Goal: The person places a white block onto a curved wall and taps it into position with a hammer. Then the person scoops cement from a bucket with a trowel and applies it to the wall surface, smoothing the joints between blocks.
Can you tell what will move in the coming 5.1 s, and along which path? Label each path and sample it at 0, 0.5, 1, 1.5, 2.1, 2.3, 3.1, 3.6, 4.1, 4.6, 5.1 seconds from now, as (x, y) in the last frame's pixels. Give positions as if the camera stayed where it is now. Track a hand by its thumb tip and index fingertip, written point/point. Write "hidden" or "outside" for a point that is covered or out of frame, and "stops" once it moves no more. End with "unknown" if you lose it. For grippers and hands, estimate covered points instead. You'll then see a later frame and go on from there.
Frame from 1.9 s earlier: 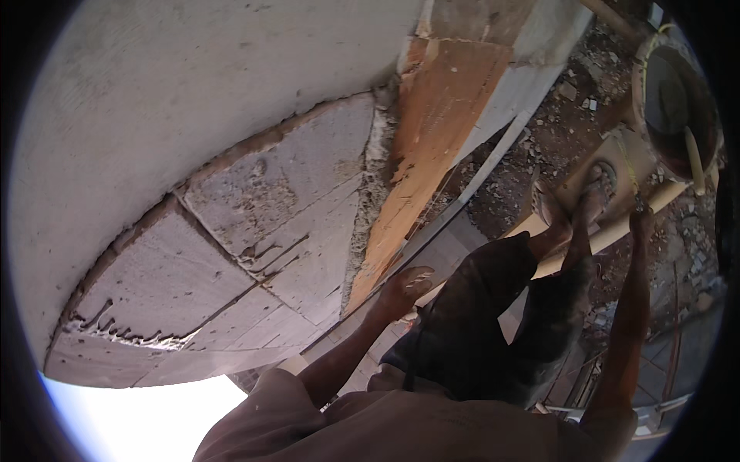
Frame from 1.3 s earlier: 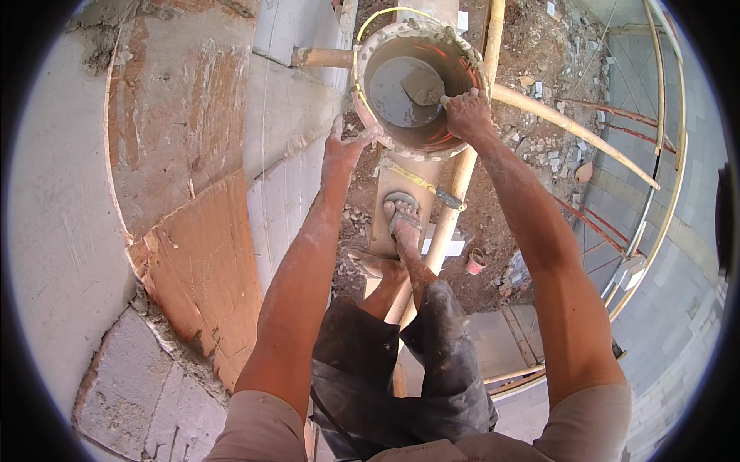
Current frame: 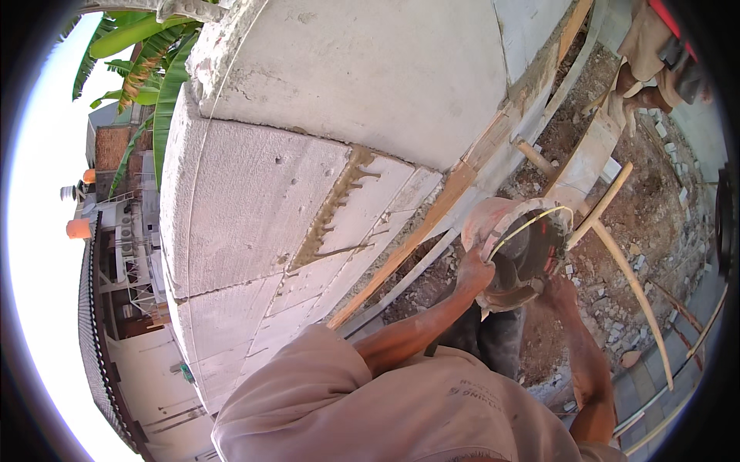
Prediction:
mortar bucket with yellow handle: (517, 252) (476, 253) (457, 284) (441, 291) (432, 293) (433, 296) (443, 288) (456, 293) (443, 288) (441, 288) (444, 282)
trowel with wooden handle: (530, 289) (465, 232) (382, 231) (361, 241) (341, 257) (341, 164) (315, 243) (313, 233) (317, 212) (367, 153) (373, 172)
left hand: (488, 263)/(483, 248) (440, 276)/(438, 272) (422, 299)/(421, 297) (415, 312)/(415, 305) (412, 315)/(412, 310) (414, 312)/(412, 308) (407, 302)/(404, 297) (420, 302)/(418, 297) (413, 305)/(411, 300) (407, 313)/(405, 307) (407, 316)/(405, 306)
right hand: (537, 292)/(544, 281) (495, 278)/(500, 249) (412, 266)/(411, 242) (374, 266)/(381, 256) (326, 319)/(323, 301) (365, 228)/(371, 209) (296, 337)/(311, 314) (343, 301)/(352, 270) (370, 254)/(373, 234) (424, 202)/(421, 179) (438, 192)/(425, 169)

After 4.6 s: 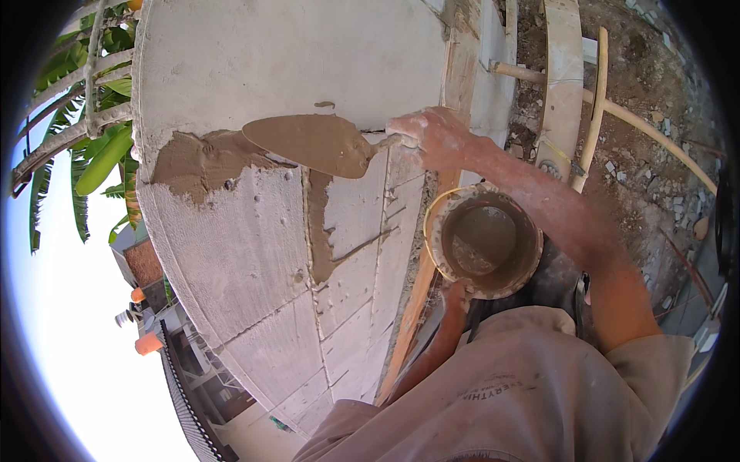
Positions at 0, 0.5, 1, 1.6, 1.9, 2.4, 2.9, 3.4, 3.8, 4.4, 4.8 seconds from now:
mortar bucket with yellow handle: (483, 240) (482, 240) (496, 231) (509, 224) (504, 228) (478, 274) (467, 287) (469, 272) (487, 251) (481, 231) (479, 237)
trowel with wooden handle: (341, 148) (363, 157) (384, 168) (440, 185) (365, 256) (422, 246) (384, 287) (397, 290) (517, 233) (522, 217) (405, 119)
left hand: (467, 280)/(463, 275) (467, 284)/(462, 275) (479, 272)/(474, 266) (496, 265)/(491, 260) (489, 274)/(484, 270) (460, 309)/(456, 304) (454, 318)/(451, 314) (451, 302)/(450, 297) (461, 282)/(457, 276) (471, 277)/(467, 272) (492, 283)/(486, 280)
right hand: (407, 162)/(393, 142) (424, 147)/(401, 133) (445, 148)/(421, 138) (470, 194)/(461, 182) (405, 258)/(399, 246) (416, 274)/(410, 267) (388, 310)/(380, 301) (417, 312)/(420, 293) (556, 247)/(545, 232) (558, 207)/(541, 189) (435, 100)/(419, 85)

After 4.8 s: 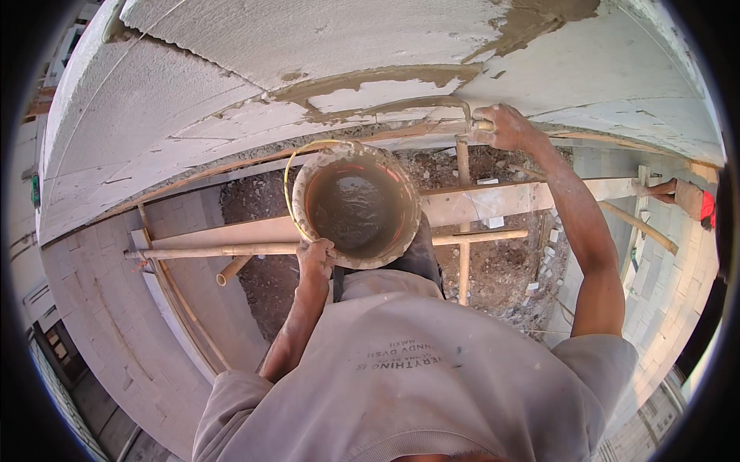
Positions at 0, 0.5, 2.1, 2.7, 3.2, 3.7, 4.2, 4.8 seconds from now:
mortar bucket with yellow handle: (356, 204) (342, 199) (364, 201) (360, 195) (400, 210) (420, 193) (365, 197) (329, 218)
trowel with wooden handle: (445, 106) (410, 113) (455, 116) (432, 104) (451, 222) (419, 235) (414, 118) (419, 108)
left hand: (327, 241)/(324, 233) (332, 244)/(330, 241) (342, 241)/(334, 232) (338, 236)/(330, 228) (364, 229)/(361, 218) (375, 202)/(379, 194) (324, 211)/(327, 202) (292, 228)/(292, 219)
right hand: (475, 137)/(479, 116) (439, 147)/(444, 130) (479, 145)/(485, 131) (463, 136)/(468, 122) (479, 243)/(479, 228) (444, 268)/(447, 247) (424, 164)/(443, 149) (441, 147)/(450, 133)

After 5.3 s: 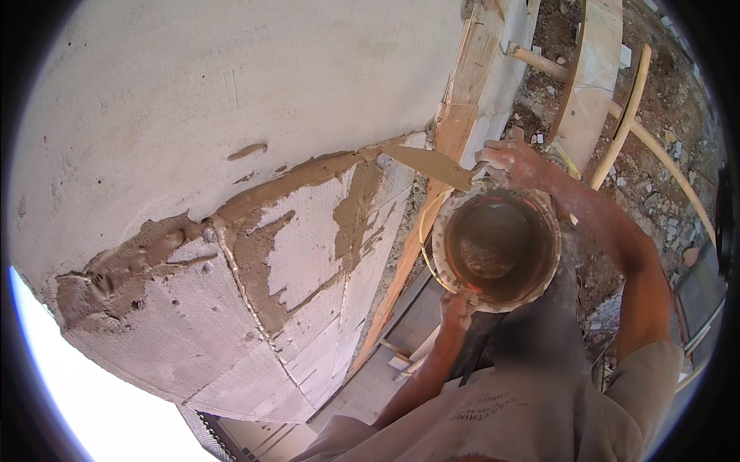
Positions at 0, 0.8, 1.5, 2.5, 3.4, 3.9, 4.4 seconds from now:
mortar bucket with yellow handle: (496, 245) (487, 254) (487, 266) (511, 260) (517, 204) (530, 210) (507, 211)
trowel with wooden handle: (449, 171) (446, 164) (379, 272) (368, 279) (532, 335) (544, 226) (500, 226)
left hand: (469, 290)/(466, 282) (460, 295)/(458, 287) (437, 279)/(436, 265) (486, 267)/(481, 258) (484, 255)/(479, 241) (493, 249)/(489, 236) (468, 253)/(462, 239)
right hand: (488, 163)/(475, 151) (489, 166)/(476, 149) (382, 305)/(390, 271) (445, 331)/(427, 243) (585, 353)/(574, 318) (568, 237)/(572, 232) (530, 264)/(526, 262)

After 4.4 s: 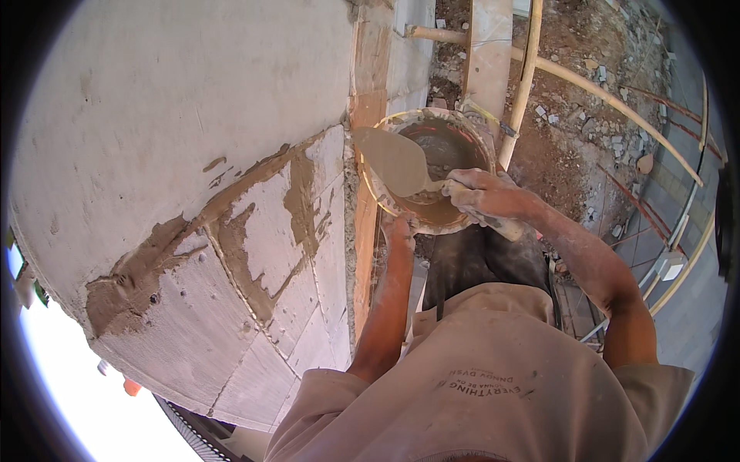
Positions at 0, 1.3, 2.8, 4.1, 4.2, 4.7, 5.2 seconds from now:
mortar bucket with yellow handle: (432, 169) (440, 180) (439, 194) (445, 179) (448, 178) (449, 204) (442, 201)
trowel with wooden handle: (416, 173) (365, 225) (339, 157) (372, 115) (371, 114) (337, 148) (289, 146)
left hand: (410, 213)/(402, 204) (428, 225)/(419, 216) (421, 234)/(416, 229) (436, 223)/(423, 213) (437, 223)/(426, 213) (436, 223)/(429, 221) (428, 221)/(422, 216)
right hand: (450, 194)/(450, 196) (423, 227)/(406, 212) (346, 181)/(356, 190) (376, 108)/(386, 120) (371, 105)/(383, 117) (331, 133)/(351, 149) (277, 133)/(290, 158)

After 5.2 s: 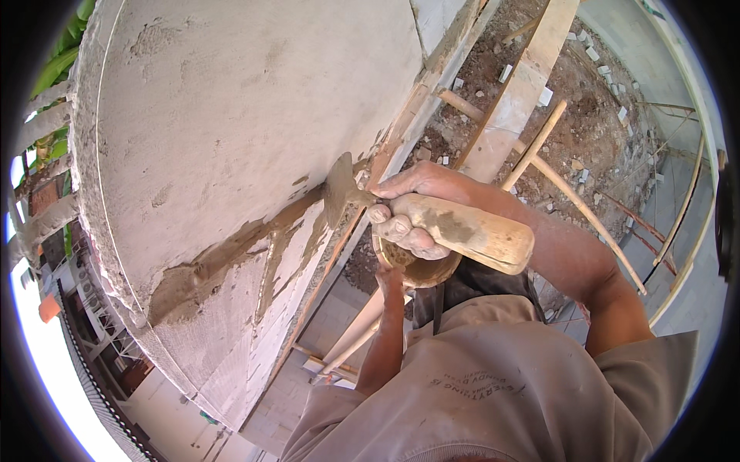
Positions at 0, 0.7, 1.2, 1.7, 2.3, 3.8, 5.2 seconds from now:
mortar bucket with yellow handle: (416, 254) (430, 243) (426, 219) (393, 239) (363, 296) (378, 332) (482, 312)
trowel with wooden handle: (387, 208) (380, 234) (399, 262) (326, 300) (372, 265) (337, 302) (280, 355)
left hand: (400, 266)/(396, 261) (408, 261)/(403, 256) (406, 256)/(401, 250) (392, 273)/(387, 266) (373, 310)/(372, 306) (402, 344)/(402, 343) (507, 320)/(508, 316)
right hand: (379, 192)/(387, 219) (383, 245)/(386, 246) (405, 265)/(413, 282) (326, 295)/(337, 307) (399, 278)/(385, 253) (357, 300)/(345, 280) (276, 355)/(272, 351)

